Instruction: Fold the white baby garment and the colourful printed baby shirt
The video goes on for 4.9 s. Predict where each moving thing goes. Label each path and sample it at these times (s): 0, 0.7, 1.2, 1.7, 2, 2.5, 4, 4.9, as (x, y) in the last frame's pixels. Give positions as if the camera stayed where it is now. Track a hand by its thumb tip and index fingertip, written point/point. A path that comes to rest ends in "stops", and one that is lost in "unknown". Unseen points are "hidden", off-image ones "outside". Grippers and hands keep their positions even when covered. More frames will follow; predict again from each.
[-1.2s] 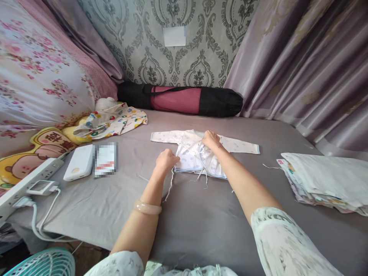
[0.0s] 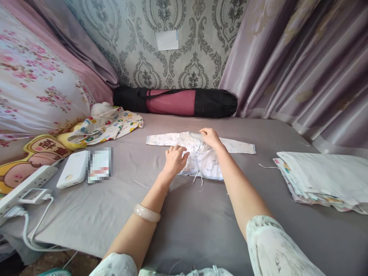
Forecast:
left hand: (187, 153)/(187, 151) (203, 145)/(200, 150) (200, 145)/(199, 146) (197, 145)/(197, 142) (201, 146)/(202, 144) (207, 155)/(200, 145) (172, 153)/(171, 153) (174, 168)/(167, 172)
right hand: (202, 132)/(197, 132) (206, 143)/(202, 142) (207, 143)/(202, 142) (203, 142)/(201, 141) (208, 140)/(203, 142) (203, 141)/(206, 136) (203, 133)/(200, 132) (224, 175)/(233, 184)

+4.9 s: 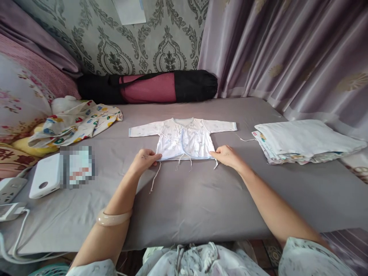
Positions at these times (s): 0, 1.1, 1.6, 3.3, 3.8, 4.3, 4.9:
left hand: (162, 156)/(156, 161) (181, 150)/(181, 154) (180, 151)/(180, 154) (175, 143)/(174, 148) (154, 144)/(153, 149) (150, 145)/(149, 151) (120, 134)/(126, 138)
right hand: (211, 153)/(219, 160) (190, 134)/(194, 126) (187, 149)/(187, 139) (179, 132)/(181, 125) (174, 143)/(178, 134) (152, 178)/(152, 175) (138, 137)/(138, 140)

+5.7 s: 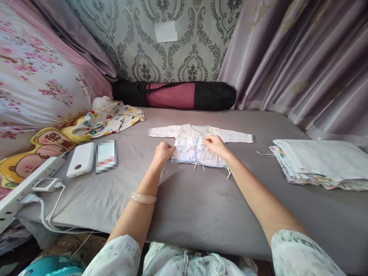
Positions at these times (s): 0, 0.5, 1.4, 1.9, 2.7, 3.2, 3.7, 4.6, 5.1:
left hand: (174, 148)/(173, 151) (176, 151)/(174, 150) (201, 158)/(203, 150) (200, 158)/(202, 151) (207, 151)/(204, 152) (212, 148)/(213, 146) (220, 140)/(218, 135) (226, 144)/(221, 130) (204, 129)/(202, 125)
right hand: (204, 141)/(203, 143) (187, 148)/(188, 140) (205, 149)/(206, 141) (206, 153)/(206, 145) (244, 138)/(238, 139) (251, 138)/(252, 138) (248, 133)/(247, 136) (227, 112)/(229, 118) (216, 115)/(218, 120)

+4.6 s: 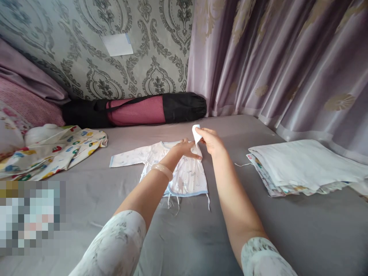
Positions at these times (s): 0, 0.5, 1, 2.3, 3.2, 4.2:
left hand: (202, 160)/(196, 143) (175, 147)/(174, 141) (169, 147)/(169, 141) (168, 154)/(170, 150) (159, 160)/(161, 153) (153, 161)/(159, 153)
right hand: (193, 128)/(198, 133) (184, 131)/(187, 136) (185, 138)/(184, 139) (181, 150)/(185, 143) (179, 146)/(187, 140) (161, 157)/(166, 148)

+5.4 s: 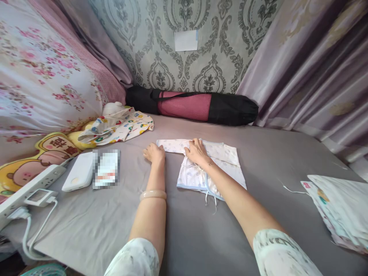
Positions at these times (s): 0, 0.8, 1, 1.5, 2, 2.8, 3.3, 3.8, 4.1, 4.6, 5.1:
left hand: (161, 146)/(158, 147) (167, 131)/(172, 129) (177, 131)/(181, 129) (202, 138)/(206, 141) (193, 149)/(196, 142) (195, 147)/(196, 141) (206, 152)/(205, 145) (206, 151)/(203, 144) (210, 152)/(204, 143) (208, 151)/(203, 143) (204, 150)/(198, 142)
right hand: (186, 147)/(189, 144) (181, 152)/(189, 140) (197, 135)/(196, 136) (220, 138)/(207, 145) (218, 148)/(216, 144) (222, 151)/(220, 145) (210, 155)/(207, 147) (209, 154)/(207, 147) (214, 151)/(215, 145) (215, 151)/(216, 145) (221, 151)/(229, 147)

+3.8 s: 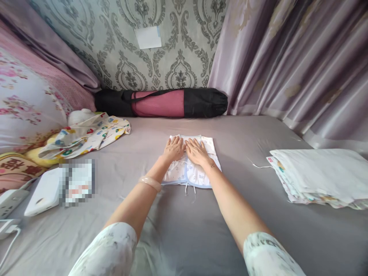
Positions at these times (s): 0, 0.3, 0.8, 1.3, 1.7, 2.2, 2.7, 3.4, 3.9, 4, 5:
left hand: (185, 145)/(182, 139) (188, 145)/(183, 138) (187, 145)/(181, 138) (183, 145)/(178, 138) (187, 143)/(184, 135) (187, 144)/(183, 136) (187, 169)/(186, 157) (181, 175)/(181, 162) (182, 177)/(179, 161) (179, 176)/(177, 160) (170, 186)/(172, 179)
right hand: (187, 147)/(185, 141) (191, 144)/(192, 138) (192, 144)/(194, 138) (199, 143)/(206, 138) (193, 142)/(196, 135) (193, 144)/(193, 137) (190, 167)/(190, 155) (186, 176)/(184, 162) (191, 174)/(189, 161) (196, 173)/(195, 159) (212, 191)/(206, 177)

